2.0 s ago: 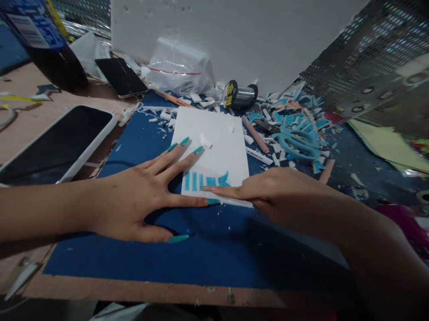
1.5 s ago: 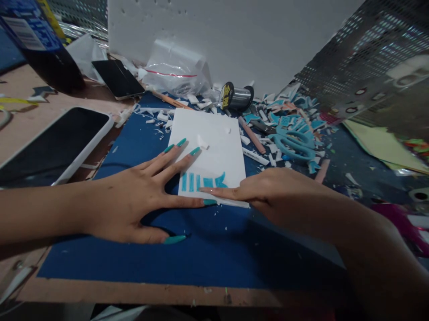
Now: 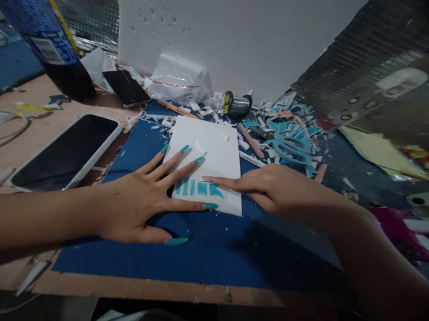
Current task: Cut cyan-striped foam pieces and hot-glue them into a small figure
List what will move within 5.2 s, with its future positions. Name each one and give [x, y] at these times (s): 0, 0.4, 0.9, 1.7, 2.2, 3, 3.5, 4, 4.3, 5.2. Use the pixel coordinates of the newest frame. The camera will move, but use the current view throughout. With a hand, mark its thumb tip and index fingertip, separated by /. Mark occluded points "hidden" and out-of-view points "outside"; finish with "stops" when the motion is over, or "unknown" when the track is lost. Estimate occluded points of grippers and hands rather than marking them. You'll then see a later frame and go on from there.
right hand: [249, 188]/[212, 180] [246, 188]/[208, 181] [246, 187]/[209, 181] [242, 186]/[207, 183] [233, 188]/[203, 182] [250, 185]/[206, 179] [261, 182]/[209, 178] [279, 179]/[225, 169] [264, 196]/[213, 189] [253, 198]/[207, 192]

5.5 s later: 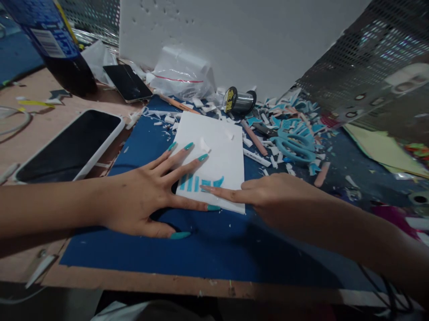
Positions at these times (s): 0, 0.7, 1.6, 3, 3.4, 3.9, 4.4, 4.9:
white foam sheet with cyan stripes: [211, 160] hidden [211, 160] [221, 165] [217, 171] [213, 185] [216, 188] [216, 188]
green-handled craft knife: hidden hidden hidden [254, 149] [254, 159] [265, 159] [232, 196] [230, 197]
right hand: [257, 196]/[208, 191] [266, 197]/[214, 192] unknown

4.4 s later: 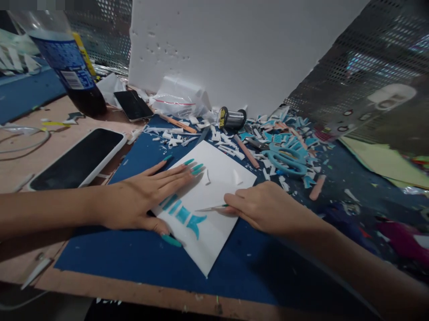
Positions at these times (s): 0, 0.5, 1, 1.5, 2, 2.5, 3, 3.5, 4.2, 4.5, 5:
white foam sheet with cyan stripes: [204, 198] [204, 198] [204, 197] hidden hidden hidden [205, 190] [199, 186] stops
green-handled craft knife: [223, 208] [220, 208] [219, 212] [218, 215] [219, 213] [223, 215] [226, 206] [222, 199] [223, 203] [227, 208] [227, 206]
right hand: [225, 206]/[237, 209] [222, 207]/[234, 208] [221, 211]/[233, 212] [230, 215]/[232, 215] [228, 213]/[231, 213] [227, 215]/[239, 218] [236, 205]/[242, 211] [241, 200]/[234, 200] [240, 206]/[237, 206] [247, 211]/[243, 211] [236, 212]/[240, 211]

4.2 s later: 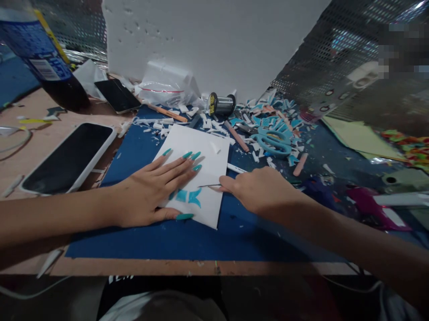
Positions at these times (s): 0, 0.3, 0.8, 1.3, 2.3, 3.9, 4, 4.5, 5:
white foam sheet with cyan stripes: [195, 171] [195, 171] [195, 171] [194, 171] [196, 164] [211, 133] [217, 122] [194, 188] [181, 189]
green-handled craft knife: [217, 185] [221, 189] [221, 188] [224, 188] [232, 159] hidden [258, 134] [222, 153] [230, 161]
right hand: [233, 187]/[230, 187] [239, 190]/[235, 191] [229, 192]/[233, 191] [228, 192]/[240, 194] [215, 163]/[216, 172] unknown

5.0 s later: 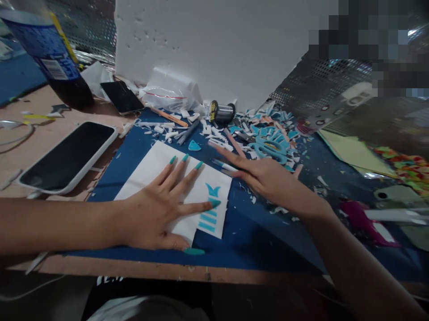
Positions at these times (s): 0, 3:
left hand: [191, 253]/[217, 205] [186, 249]/[199, 183]

